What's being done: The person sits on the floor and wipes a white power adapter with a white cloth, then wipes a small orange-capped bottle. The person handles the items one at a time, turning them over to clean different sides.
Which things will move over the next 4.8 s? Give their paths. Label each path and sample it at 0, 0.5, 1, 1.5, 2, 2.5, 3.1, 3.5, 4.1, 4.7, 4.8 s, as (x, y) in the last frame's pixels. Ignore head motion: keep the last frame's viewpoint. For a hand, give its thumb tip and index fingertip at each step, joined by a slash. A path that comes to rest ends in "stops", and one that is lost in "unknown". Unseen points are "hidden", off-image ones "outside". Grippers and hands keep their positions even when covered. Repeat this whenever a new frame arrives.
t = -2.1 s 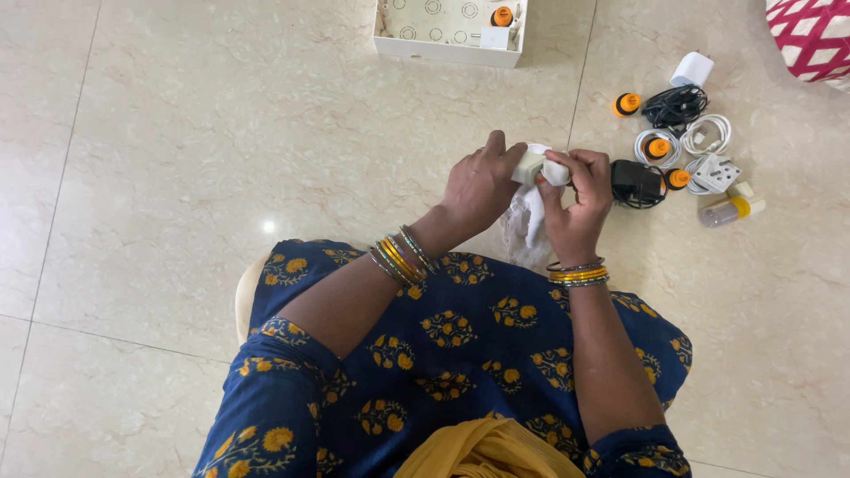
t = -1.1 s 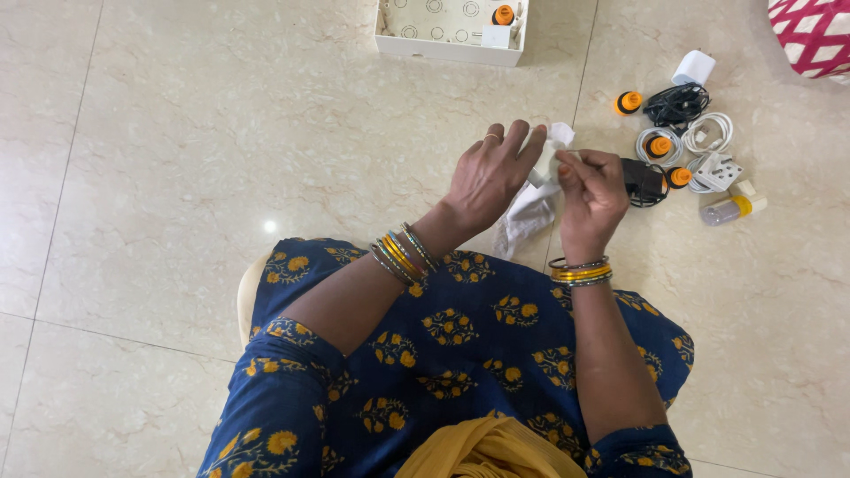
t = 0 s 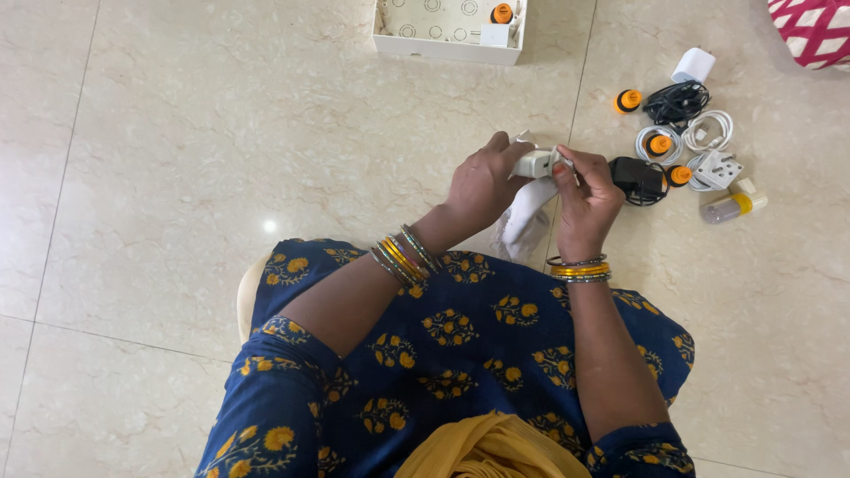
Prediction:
left hand: (530, 181)/(531, 151) (529, 182)/(520, 165) (536, 178)/(532, 162) (535, 177)/(528, 146) (535, 179)/(534, 163) (533, 163)/(537, 139) (529, 156)/(530, 137) (532, 152)/(545, 128) (525, 143)/(532, 132) (531, 154)/(544, 149) (534, 156)/(547, 151)
right hand: (554, 166)/(561, 150) (540, 174)/(549, 154) (555, 163)/(567, 131) (571, 159)/(582, 135) (559, 169)/(560, 150) (546, 164)/(552, 147) (545, 170)/(550, 152) (551, 168)/(556, 152) (533, 177)/(534, 163) (547, 164)/(554, 149) (547, 164)/(555, 148)

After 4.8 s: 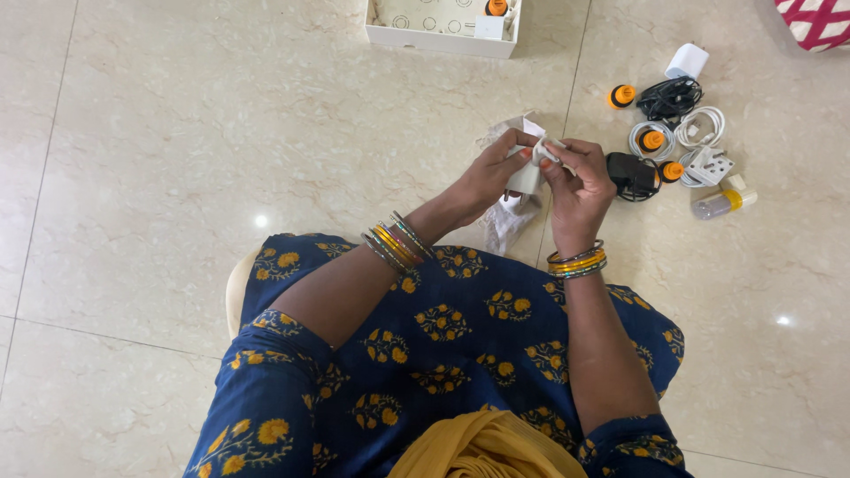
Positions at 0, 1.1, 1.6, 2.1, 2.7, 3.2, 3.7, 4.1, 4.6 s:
white power adapter: (523, 174) (507, 158) (518, 165) (498, 158) (497, 170) (499, 164) stops
left hand: (528, 153)/(540, 148) (507, 131)/(535, 130) (523, 140)/(541, 144) (490, 111)/(507, 134) (498, 141)/(506, 152) (497, 132)/(505, 152) (499, 138)/(509, 159) (495, 139)/(504, 160) (490, 136)/(499, 154)
right hand: (541, 161)/(548, 145) (512, 179)/(507, 157) (541, 165)/(539, 150) (563, 164)/(571, 149) (512, 175)/(516, 164) (523, 176)/(524, 166) (515, 176)/(519, 166) (519, 180)/(526, 169) (514, 189)/(517, 177)

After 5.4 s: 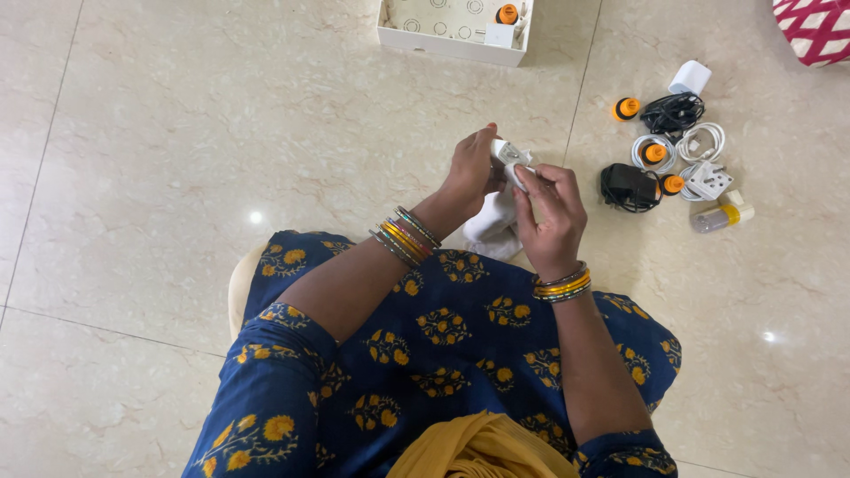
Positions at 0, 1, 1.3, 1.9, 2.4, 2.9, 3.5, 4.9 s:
white power adapter: (506, 154) (510, 160) (529, 161) (524, 160) (514, 165) (515, 155) (521, 162) (510, 146)
white cloth: (494, 219) (505, 215) (500, 221) (511, 211) (497, 220) (492, 223) (496, 220) (495, 212)
left hand: (492, 128)/(505, 142) (494, 138)/(501, 132) (509, 141)/(522, 135) (512, 137)/(516, 135) (504, 146)/(510, 140) (500, 139)/(506, 135) (506, 146)/(511, 136) (491, 135)/(492, 124)
right hand: (518, 189)/(519, 167) (544, 178)/(556, 168) (541, 178)/(548, 172) (571, 173)/(581, 161) (533, 181)/(544, 161) (520, 185)/(526, 167) (526, 182)/(537, 170) (520, 183)/(525, 164)

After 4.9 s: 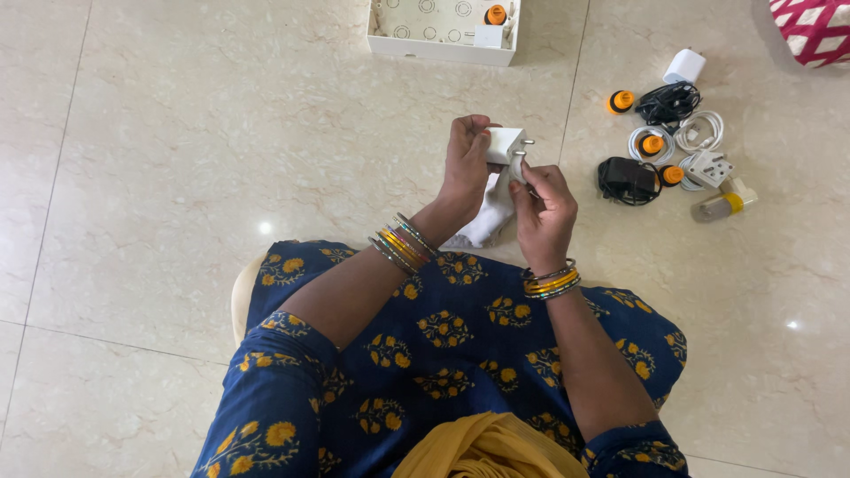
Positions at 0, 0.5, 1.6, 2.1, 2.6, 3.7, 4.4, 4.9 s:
white power adapter: (505, 145) (522, 149) (522, 164) (503, 147) (516, 158) (504, 29) hidden hidden
white cloth: (490, 212) (501, 217) (503, 215) (500, 212) (626, 260) stops
left hand: (484, 135)/(485, 124) (506, 143)/(506, 127) (514, 170)/(534, 111) (508, 152)/(500, 117) (509, 162)/(504, 129) (496, 19)/(483, 8) (480, 23)/(468, 9) (479, 43)/(465, 17)
right hand: (513, 182)/(517, 163) (536, 173)/(545, 162) (528, 182)/(513, 164) (510, 186)/(535, 146) (508, 188)/(529, 146) (523, 53)/(519, 39) unknown

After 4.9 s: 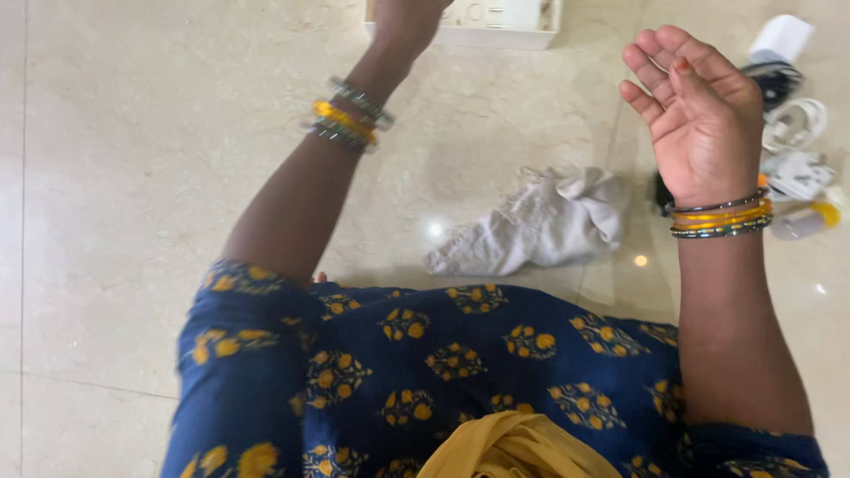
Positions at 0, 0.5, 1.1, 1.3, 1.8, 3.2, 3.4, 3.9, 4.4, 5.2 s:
white cloth: (542, 226) (542, 226) (542, 226) (542, 226) (542, 226) (542, 226) (542, 226) (572, 204) (566, 162) (570, 153)
small orange and black bottle: (780, 134) (780, 134) (780, 134) (780, 134) (780, 134) (665, 150) (581, 157) (544, 154) (512, 167) (522, 169)
left hand: (444, 3)/outside (370, 231)/(368, 232) (687, 362)/(713, 320) (709, 352)/(734, 314) (719, 250)/(713, 222) (622, 170)/(610, 149) (553, 187)/(546, 159) (553, 180)/(547, 148) (532, 187)/(525, 170) (551, 177)/(540, 180)
right hand: (683, 58)/(671, 29) (811, 143)/(807, 133) (801, 132)/(803, 123) outside outside outside (731, 140)/(722, 128) (605, 178)/(612, 171) (599, 157)/(597, 152) (589, 148)/(588, 143)

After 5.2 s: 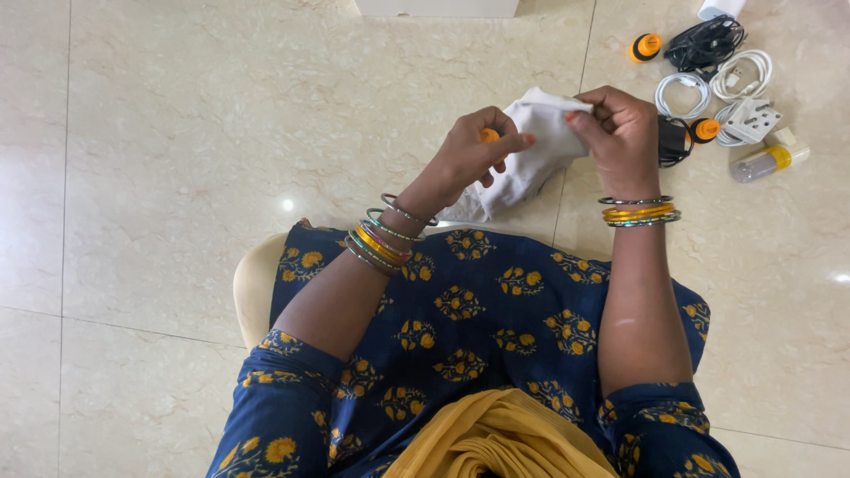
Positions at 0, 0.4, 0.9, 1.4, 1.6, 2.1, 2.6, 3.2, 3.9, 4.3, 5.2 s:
white cloth: (527, 149) (516, 164) (577, 183) (549, 129) (525, 135) (521, 139) (522, 153) (521, 154) (522, 154) (517, 154) (528, 148)
small orange and black bottle: (489, 137) (486, 164) (473, 124) (498, 103) (500, 113) (495, 124) (494, 137) (495, 115) (495, 107) (492, 109) (503, 103)
left hand: (524, 142)/(512, 142) (512, 147)/(510, 159) (491, 142)/(499, 138) (504, 125)/(511, 73) (509, 136)/(507, 96) (506, 147)/(503, 119) (500, 162)/(494, 134) (501, 138)/(513, 101) (504, 131)/(519, 93) (503, 135)/(518, 89) (508, 127)/(520, 83)
right hand: (568, 113)/(568, 108) (550, 137)/(551, 93) (605, 154)/(605, 154) (560, 103)/(568, 101) (518, 125)/(524, 106) (514, 134)/(512, 122) (518, 141)/(509, 129) (527, 127)/(525, 116) (531, 127)/(524, 117) (532, 130)/(524, 120) (532, 121)/(532, 106)

